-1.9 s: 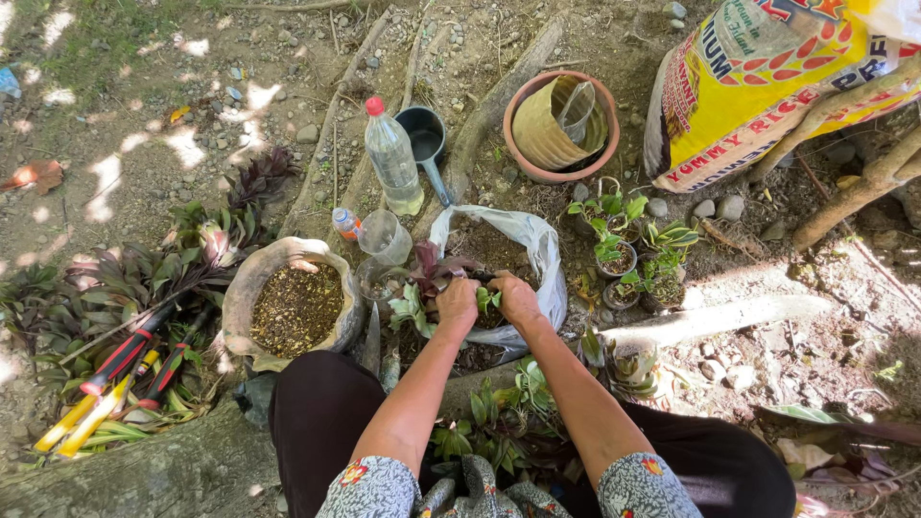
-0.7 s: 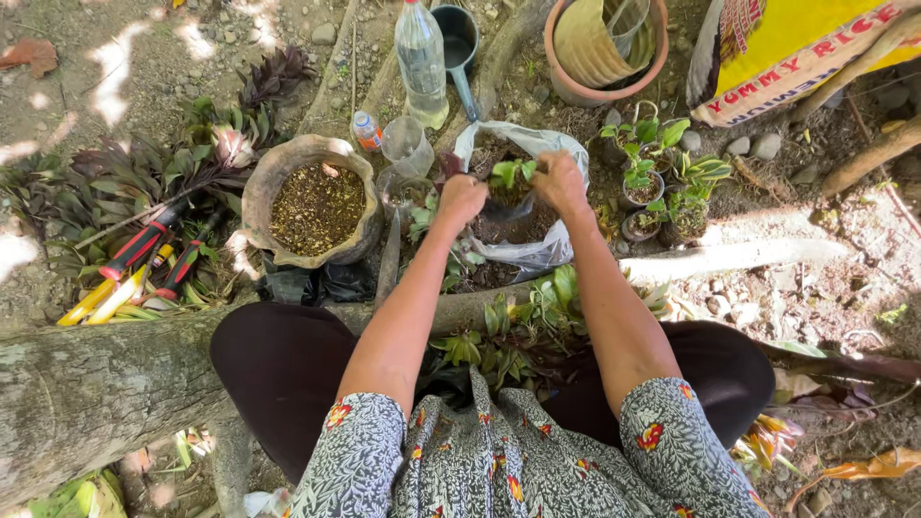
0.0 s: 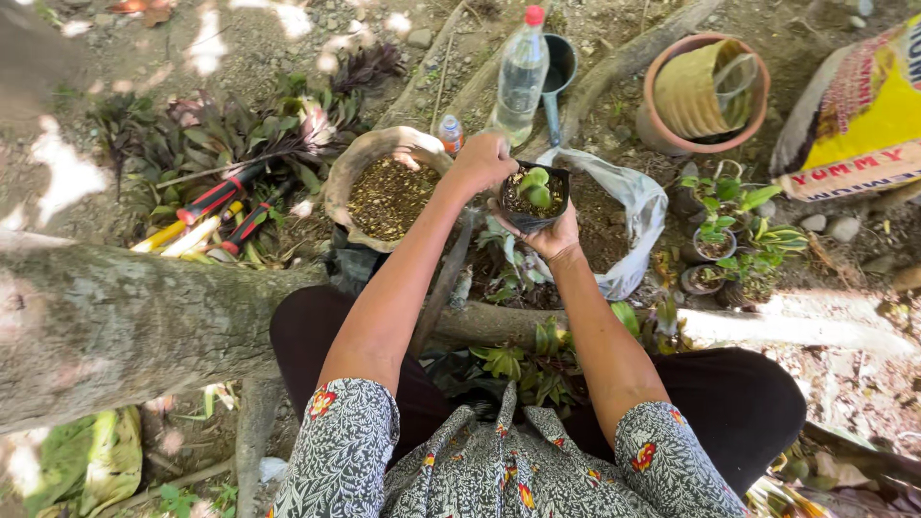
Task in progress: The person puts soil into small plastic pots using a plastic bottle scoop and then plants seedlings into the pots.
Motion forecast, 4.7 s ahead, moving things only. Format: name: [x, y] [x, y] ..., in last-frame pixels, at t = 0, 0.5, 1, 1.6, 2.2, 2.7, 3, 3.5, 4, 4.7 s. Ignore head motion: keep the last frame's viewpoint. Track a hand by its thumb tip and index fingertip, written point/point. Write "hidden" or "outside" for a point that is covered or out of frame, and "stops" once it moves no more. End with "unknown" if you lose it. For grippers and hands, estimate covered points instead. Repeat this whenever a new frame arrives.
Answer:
black plastic pot with green seedling: [532, 196] [492, 176] [497, 159] [568, 151] [602, 170] [503, 148] [458, 152] [454, 148] [453, 142] [425, 151]
left hand: [512, 165]/[503, 162] [407, 137]/[407, 141] [415, 207]/[414, 200] [421, 188]/[401, 158] [429, 203]/[429, 187] [425, 168]/[416, 144] [438, 195]/[437, 182] [446, 207]/[448, 189] [434, 192]/[432, 188] [372, 103]/[360, 112]
right hand: [556, 177]/[516, 175] [523, 171]/[484, 161] [531, 151]/[490, 141] [602, 139]/[568, 125] [637, 167]/[604, 149] [533, 139]/[503, 128] [485, 138]/[456, 130] [479, 132]/[453, 127] [480, 126]/[450, 123] [463, 143]/[424, 134]

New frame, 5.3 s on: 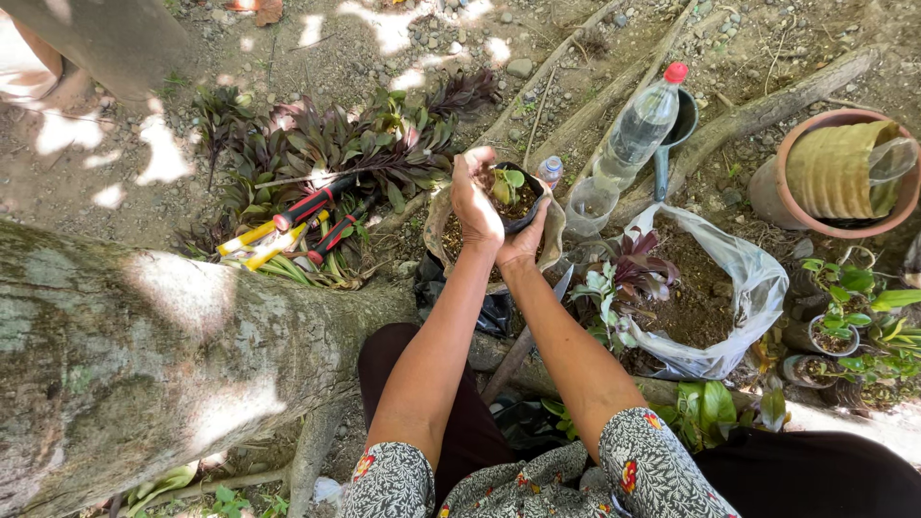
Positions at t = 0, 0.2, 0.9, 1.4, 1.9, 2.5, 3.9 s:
black plastic pot with green seedling: [511, 196] [514, 193] [522, 189] [512, 176] [506, 191] [513, 189] [608, 220]
left hand: [454, 159]/[488, 153] [458, 155]/[473, 132] [502, 204]/[493, 181] [500, 192]/[492, 186] [537, 215]/[530, 184] [485, 196]/[483, 188] [589, 209]/[572, 201]
right hand: [552, 199]/[513, 181] [552, 193]/[513, 176] [565, 184]/[525, 169] [555, 173]/[512, 158] [550, 189]/[513, 180] [558, 178]/[518, 167] [657, 217]/[614, 196]

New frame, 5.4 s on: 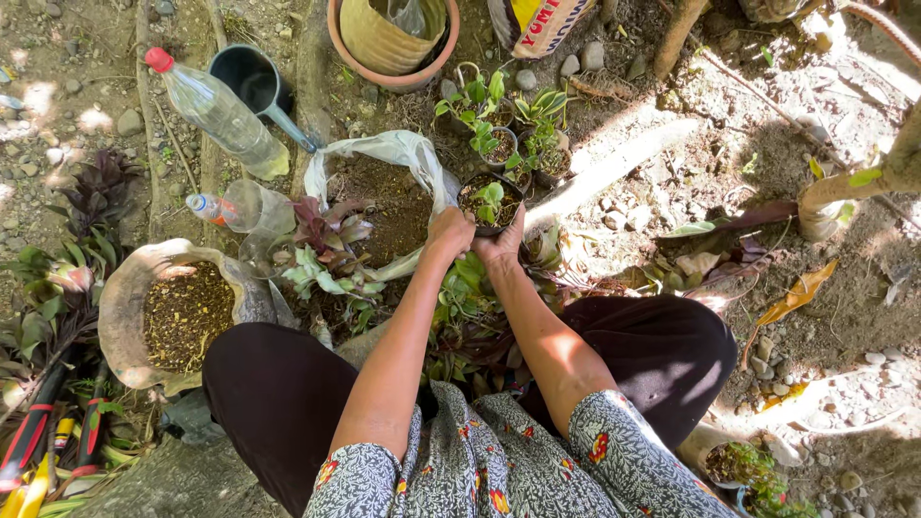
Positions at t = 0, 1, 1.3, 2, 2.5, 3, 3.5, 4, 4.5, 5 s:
black plastic pot with green seedling: [489, 204] [492, 210] [470, 190] [485, 168] [474, 168] [466, 172] [499, 169] [510, 126] [502, 59] [492, 29]
white plastic bag of soil: [381, 199] [381, 219] [373, 215] [382, 227] [376, 217] [383, 215] [396, 213] [399, 220] [374, 196] [374, 196]
left hand: [471, 213]/[465, 238] [443, 239]/[434, 239] [364, 273]/[359, 245] [435, 257]/[431, 258] [396, 227]/[361, 197] [414, 294]/[395, 280] [424, 294]/[410, 290] [395, 281]/[398, 282] [404, 150]/[398, 123] [381, 139]/[375, 110]
right hand: [521, 199]/[496, 189] [520, 208]/[492, 201] [492, 171]/[467, 168] [516, 154]/[483, 152] [493, 161]/[481, 163] [490, 160]/[464, 165] [527, 164]/[503, 165] [541, 114]/[514, 119] [538, 38]/[505, 45] [524, 12]/[488, 28]

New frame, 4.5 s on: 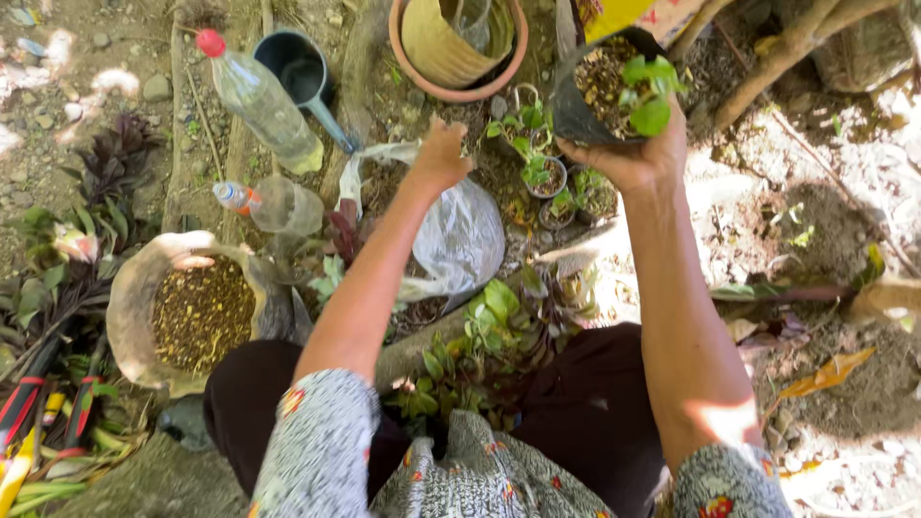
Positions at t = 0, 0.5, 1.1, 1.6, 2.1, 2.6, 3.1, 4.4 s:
black plastic pot with green seedling: [612, 91] [602, 50] [557, 41] [576, 36] [577, 37] [602, 23] [619, 33] [593, 43]
left hand: [465, 159]/[464, 128] [436, 136]/[435, 103] outside [490, 197]/[490, 194] [501, 175]/[508, 144] [506, 181]/[502, 165] [492, 181]/[497, 163] [516, 259]/[521, 244]
right hand: [665, 78]/[616, 74] [647, 40]/[595, 46] [603, 18]/[563, 16] [626, 28]/[582, 13] [632, 19]/[586, 12] [659, 13]/[608, 11] [677, 27]/[622, 34] [650, 37]/[608, 46]

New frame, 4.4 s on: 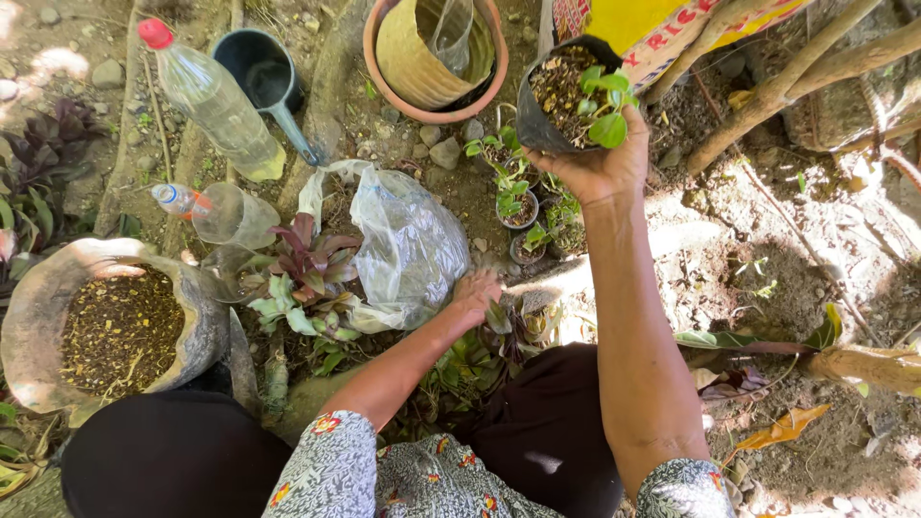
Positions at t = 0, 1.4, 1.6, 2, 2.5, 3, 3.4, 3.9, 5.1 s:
black plastic pot with green seedling: [573, 98] [499, 184] [470, 206] [453, 197] [466, 199] [465, 196] [469, 189] [468, 189] [473, 196]
left hand: [488, 297]/[494, 283] [427, 208]/[433, 202] [427, 202]/[433, 191] [422, 194]/[427, 188] [436, 194]/[435, 190] [448, 191]/[436, 191] [445, 191]/[436, 192] [439, 189]/[440, 183] [434, 205]/[432, 197]
right hand: [626, 99]/[587, 101] [538, 177]/[498, 166] [506, 207]/[477, 194] [486, 208]/[471, 198] [460, 208]/[455, 197] [492, 200]/[481, 187] [486, 212]/[481, 204] [478, 219]/[495, 201] [472, 225]/[490, 207]

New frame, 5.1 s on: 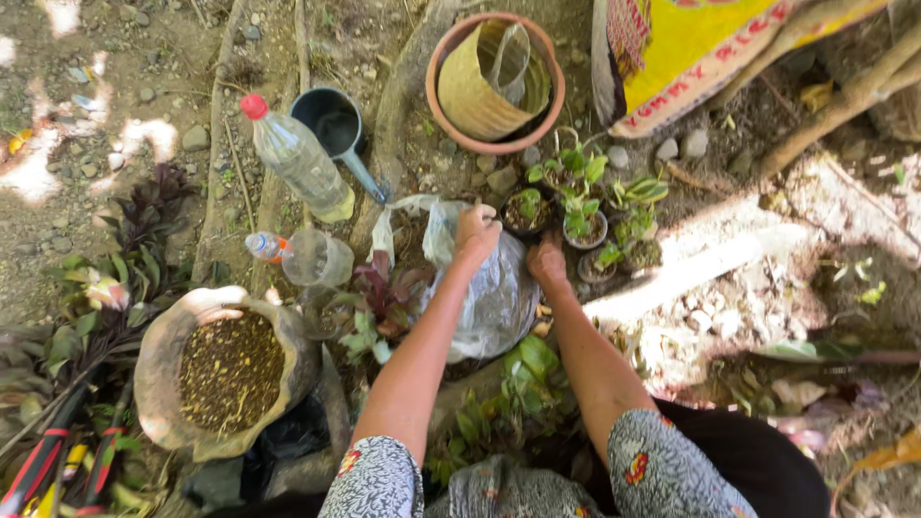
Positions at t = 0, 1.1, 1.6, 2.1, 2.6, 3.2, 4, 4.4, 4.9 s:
white plastic bag of soil: [463, 281] [464, 287] [467, 279] [468, 278] [452, 300] [462, 277] [468, 298] [454, 300] [453, 286]
bunch of purple and pale green plant cuttings: [377, 309] [377, 309] [377, 309] [377, 309] [377, 309] [392, 304] [327, 300] [118, 332] [160, 369]
left hand: [496, 223]/[492, 215] [467, 335]/[467, 330] [463, 341]/[458, 333] [464, 330]/[461, 326] [413, 320]/[407, 328] [439, 365]/[388, 347] [381, 350]/[364, 340] [234, 346]/[213, 336] [396, 348]/[395, 345]
right hand: [530, 240]/[547, 222] [565, 310]/[570, 298] [558, 304]/[572, 291] [547, 313]/[548, 299] [532, 306]/[538, 297] [479, 305]/[472, 305] [462, 387]/[462, 384] [469, 379]/[462, 376] [465, 366]/[471, 367]

